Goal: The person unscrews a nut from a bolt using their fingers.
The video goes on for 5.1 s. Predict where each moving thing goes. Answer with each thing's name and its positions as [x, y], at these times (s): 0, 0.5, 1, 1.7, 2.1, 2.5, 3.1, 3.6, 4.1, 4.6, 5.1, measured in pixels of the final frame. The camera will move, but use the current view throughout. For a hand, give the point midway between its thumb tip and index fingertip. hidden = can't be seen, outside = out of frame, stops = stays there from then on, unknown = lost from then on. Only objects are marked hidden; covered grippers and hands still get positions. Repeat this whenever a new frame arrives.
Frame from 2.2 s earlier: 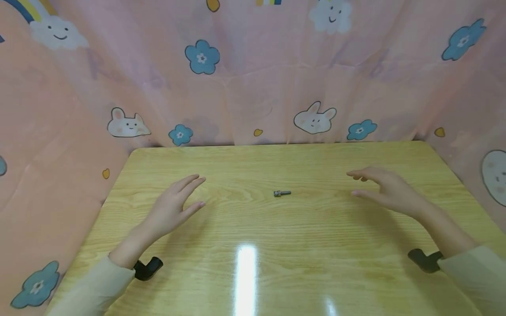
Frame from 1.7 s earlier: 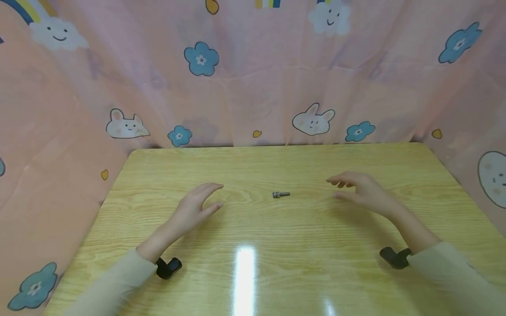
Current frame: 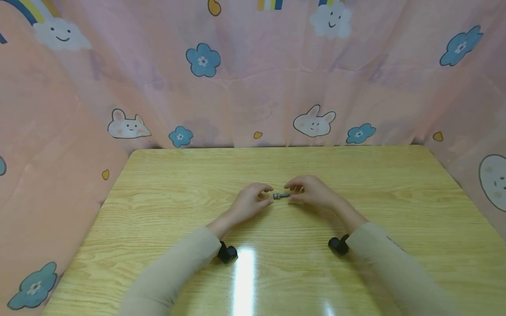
silver metal bolt: [281, 196] [281, 196] [280, 196] [280, 196] [284, 195] [278, 196] [279, 200] [278, 203] [275, 203] stops
left hand: [280, 194] [282, 194] [284, 196] [285, 196] [285, 195] [284, 197] [283, 202] [283, 203] [280, 204] stops
right hand: [293, 193] [288, 194] [285, 197] [285, 198] [285, 197] [285, 192] [286, 199] [286, 198] [283, 196] stops

